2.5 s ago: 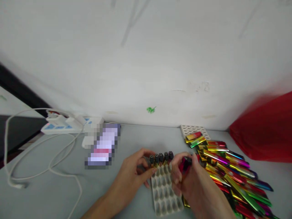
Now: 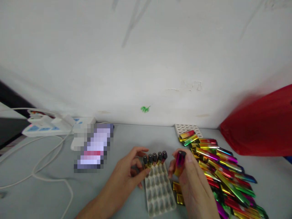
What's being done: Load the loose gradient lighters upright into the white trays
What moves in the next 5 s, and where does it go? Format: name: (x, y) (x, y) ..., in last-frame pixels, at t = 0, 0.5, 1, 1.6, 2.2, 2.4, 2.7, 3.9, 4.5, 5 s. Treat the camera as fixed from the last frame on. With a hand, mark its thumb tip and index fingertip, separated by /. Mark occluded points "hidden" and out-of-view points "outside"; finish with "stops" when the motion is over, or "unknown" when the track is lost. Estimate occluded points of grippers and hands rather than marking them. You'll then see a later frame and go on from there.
white slotted lighter tray: (159, 189) (160, 189) (160, 189) (159, 190) (159, 189) (159, 190) (159, 189) (160, 187) (157, 178) (159, 176)
magenta-gold gradient lighter: (180, 164) (173, 162) (169, 163) (166, 166) (166, 166) (166, 167) (167, 166) (165, 164) (159, 156) (155, 157)
red-gold gradient lighter: hidden hidden hidden hidden hidden hidden hidden (182, 159) (189, 162) (193, 162)
left hand: (151, 168)/(148, 152) (152, 169)/(149, 153) (152, 169)/(149, 153) (152, 168)/(149, 153) (154, 176)/(150, 152) (154, 176)/(150, 152) (154, 176)/(150, 152) (153, 176)/(148, 151) (148, 170)/(142, 150) (153, 187)/(143, 144)
right hand: (187, 153)/(174, 155) (170, 157)/(170, 160) (168, 159)/(168, 159) (165, 164)/(168, 159) (166, 165)/(168, 161) (166, 166)/(167, 164) (168, 165)/(167, 163) (182, 159)/(180, 152) (181, 155)/(177, 149) (196, 147)/(185, 159)

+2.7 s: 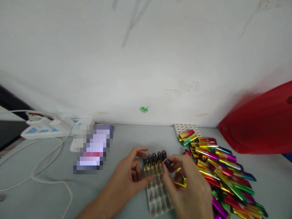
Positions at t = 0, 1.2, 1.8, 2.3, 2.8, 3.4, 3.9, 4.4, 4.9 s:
white slotted lighter tray: (159, 189) (160, 187) (157, 178) (159, 176) stops
magenta-gold gradient lighter: (167, 165) (165, 164) (158, 156) (154, 157) (153, 158) stops
red-gold gradient lighter: hidden (181, 158) (189, 161) (192, 161) (185, 159) (184, 167) (182, 169) stops
left hand: (153, 176)/(149, 152) (152, 176)/(148, 151) (147, 170)/(142, 150) (153, 187)/(143, 144) (150, 187)/(146, 143) (150, 191)/(148, 144) (149, 190)/(150, 145) stops
right hand: (168, 165)/(167, 163) (182, 159)/(180, 151) (181, 154)/(176, 149) (194, 146)/(184, 158) (192, 147)/(182, 165) (186, 148)/(184, 178) (179, 153)/(183, 181) (178, 153)/(182, 181) (176, 155)/(180, 181)

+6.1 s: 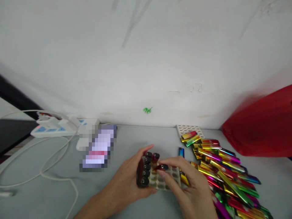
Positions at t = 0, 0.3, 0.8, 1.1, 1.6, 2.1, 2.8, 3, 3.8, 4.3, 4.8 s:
red-gold gradient lighter: (158, 167) (158, 166) (155, 164) stops
blue-gold gradient lighter: (182, 153) (182, 153) (182, 153) (182, 153) (176, 156) (176, 154) (179, 155) (178, 155) (189, 159) (181, 164) (178, 168)
right hand: (161, 170)/(159, 166) (163, 171)/(159, 167) (166, 169)/(158, 161) (175, 163)/(171, 157) (181, 159)/(174, 151) (181, 159)/(171, 154) (180, 157)/(175, 150) (182, 158)/(174, 148) (187, 148)/(180, 149) (184, 149)/(169, 155) (179, 150)/(168, 168)

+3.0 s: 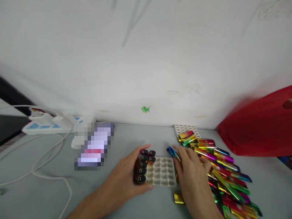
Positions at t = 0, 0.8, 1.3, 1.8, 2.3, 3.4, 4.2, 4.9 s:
blue-gold gradient lighter: (174, 155) (186, 158) (178, 163) (174, 166) (176, 161) (179, 166) (177, 162) (181, 164)
right hand: (178, 157)/(171, 148) (184, 147)/(177, 148) (180, 148)/(166, 154) (176, 149)/(165, 167) (174, 154)/(165, 149) (181, 150)/(175, 174) (181, 150)/(171, 168) (181, 152)/(178, 175)

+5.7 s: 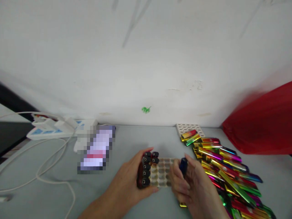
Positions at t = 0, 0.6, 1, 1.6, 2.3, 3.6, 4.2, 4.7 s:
blue-gold gradient lighter: (183, 168) (186, 169) (183, 166) (162, 170) (159, 169) (155, 167) stops
red-gold gradient lighter: (189, 134) (189, 134) (189, 134) (189, 134) (189, 134) (189, 134) (184, 140) (180, 144)
right hand: (181, 154)/(180, 178) (180, 157)/(184, 181) (184, 151)/(175, 169) (160, 173)/(157, 166) (160, 171)/(160, 169) (177, 156)/(179, 138) (176, 156)/(173, 142) (179, 158)/(170, 153)

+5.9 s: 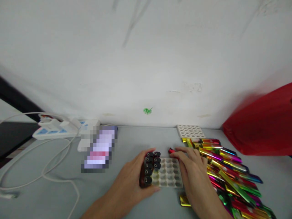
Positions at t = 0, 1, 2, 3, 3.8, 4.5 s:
red-gold gradient lighter: (174, 153) (177, 159) (176, 163) (179, 164) (180, 164) (188, 163)
right hand: (181, 158)/(170, 155) (177, 160)/(166, 154) (173, 157)/(166, 150) (184, 148)/(174, 169) (188, 147)/(179, 163) (194, 146)/(185, 169)

